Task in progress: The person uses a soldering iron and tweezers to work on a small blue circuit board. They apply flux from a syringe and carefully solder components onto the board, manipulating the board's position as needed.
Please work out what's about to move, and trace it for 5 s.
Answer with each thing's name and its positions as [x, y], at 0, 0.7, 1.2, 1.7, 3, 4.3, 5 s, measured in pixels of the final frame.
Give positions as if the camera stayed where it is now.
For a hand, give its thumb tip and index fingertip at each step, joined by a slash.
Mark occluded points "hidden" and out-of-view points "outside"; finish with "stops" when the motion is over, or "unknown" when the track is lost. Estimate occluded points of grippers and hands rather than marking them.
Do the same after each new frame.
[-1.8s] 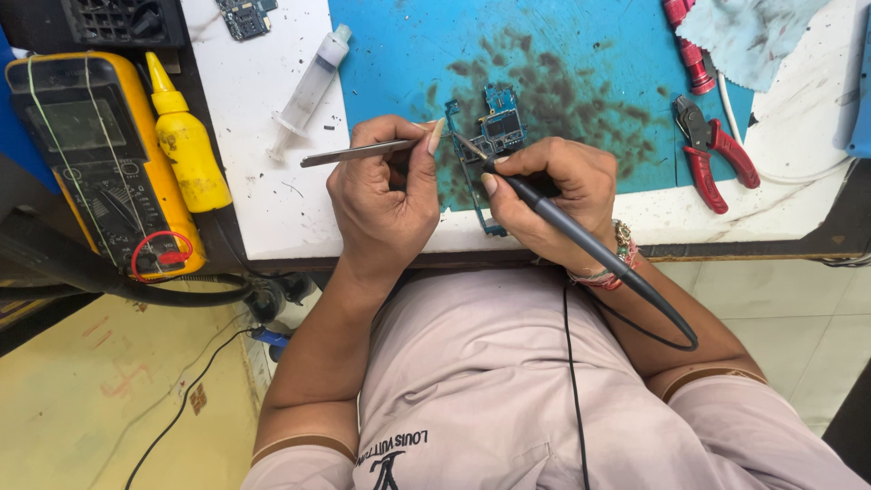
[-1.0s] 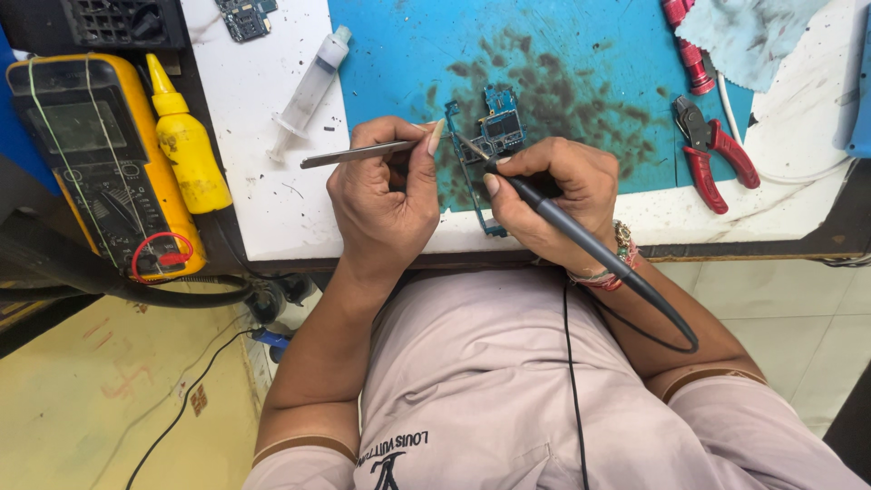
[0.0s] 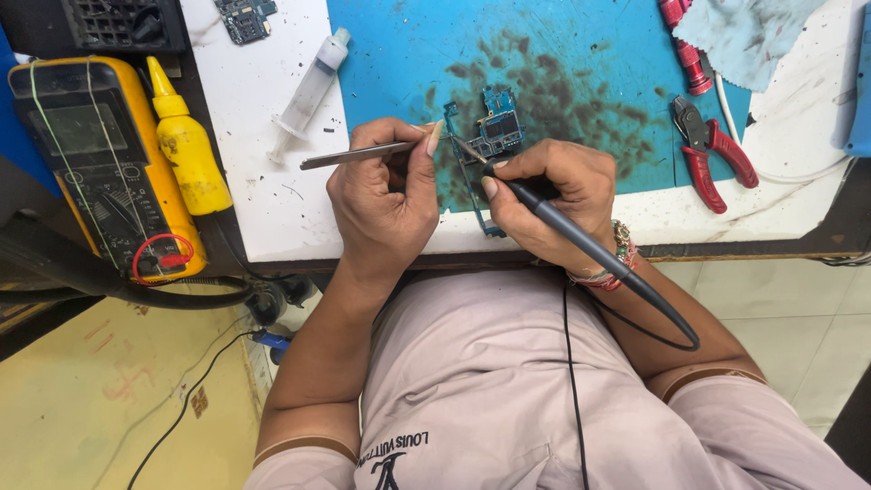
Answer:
dark gray soldering iron: [558, 220] [558, 220] [558, 220] [559, 220] [559, 220] [578, 226] [575, 227]
right hand: [489, 179]/[508, 173] [490, 179]/[507, 171] [491, 178]/[508, 171] [490, 179]/[508, 172] [490, 179]/[508, 172] [506, 181]/[524, 177] [504, 185]/[525, 183]

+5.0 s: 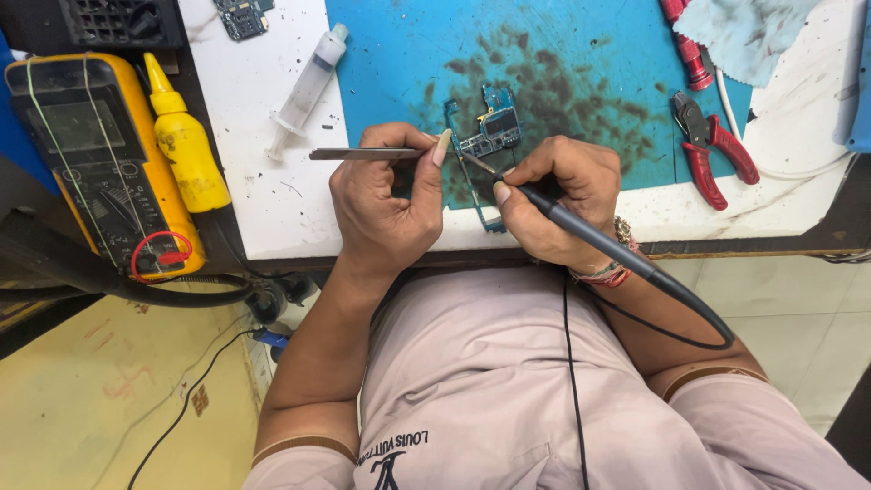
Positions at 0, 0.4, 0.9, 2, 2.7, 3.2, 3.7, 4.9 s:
dark gray soldering iron: [576, 226] [575, 226] [572, 226] [573, 225] [569, 224] [569, 225] [569, 225] [536, 163]
right hand: [503, 184]/[525, 182] [501, 183]/[523, 181] [500, 183]/[521, 181] [501, 184]/[520, 183] [499, 183]/[519, 180] [499, 185]/[518, 181] [501, 183]/[517, 180] [493, 146]/[510, 84]

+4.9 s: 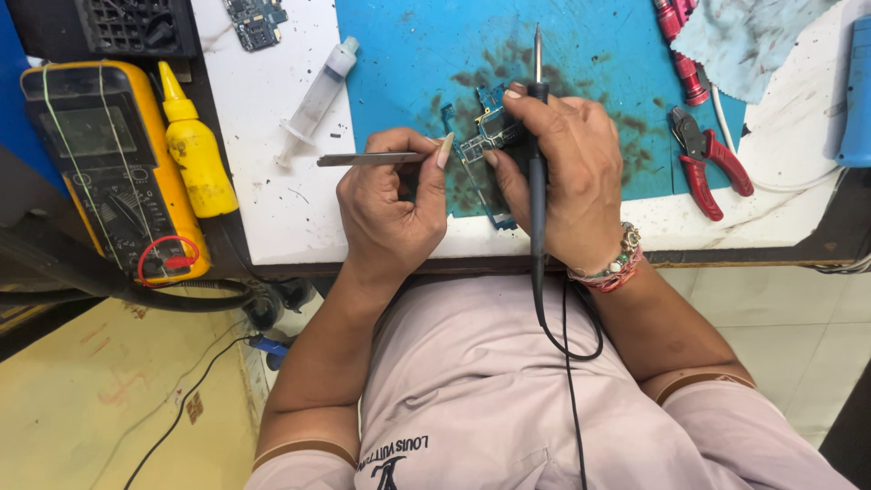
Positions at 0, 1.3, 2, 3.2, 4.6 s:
dark gray soldering iron: [538, 170] [557, 232] [552, 232] stops
right hand: [495, 153]/[513, 94] [495, 189]/[516, 186] [490, 189]/[510, 184] stops

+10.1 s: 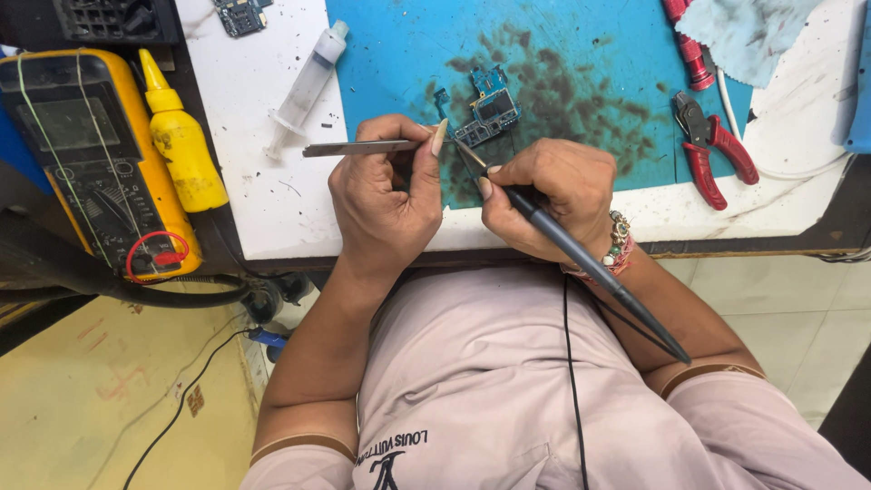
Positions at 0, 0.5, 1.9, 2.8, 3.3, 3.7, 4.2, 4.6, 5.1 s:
dark gray soldering iron: [550, 227] [550, 226] [548, 227] [547, 222] [546, 221] [586, 208] [561, 189] [536, 175] [512, 199]
metal tweezers: [372, 147] [372, 145] [370, 146] [363, 150] [367, 148] [367, 150] [367, 165] [365, 169] [341, 183]
left hand: [435, 137]/[420, 132] [435, 137]/[420, 129] [434, 139]/[419, 131] [426, 132]/[410, 124] [428, 130]/[413, 122] [429, 135]/[410, 124] [439, 152]/[421, 132] [433, 149]/[410, 136] [406, 157]/[376, 146]
right hand: [488, 181]/[503, 177] [489, 181]/[504, 177] [490, 181]/[506, 178] [481, 175]/[504, 166] [479, 173]/[502, 165] [533, 158]/[545, 133] [498, 178]/[547, 114] [469, 186]/[523, 103] [504, 173]/[496, 160]

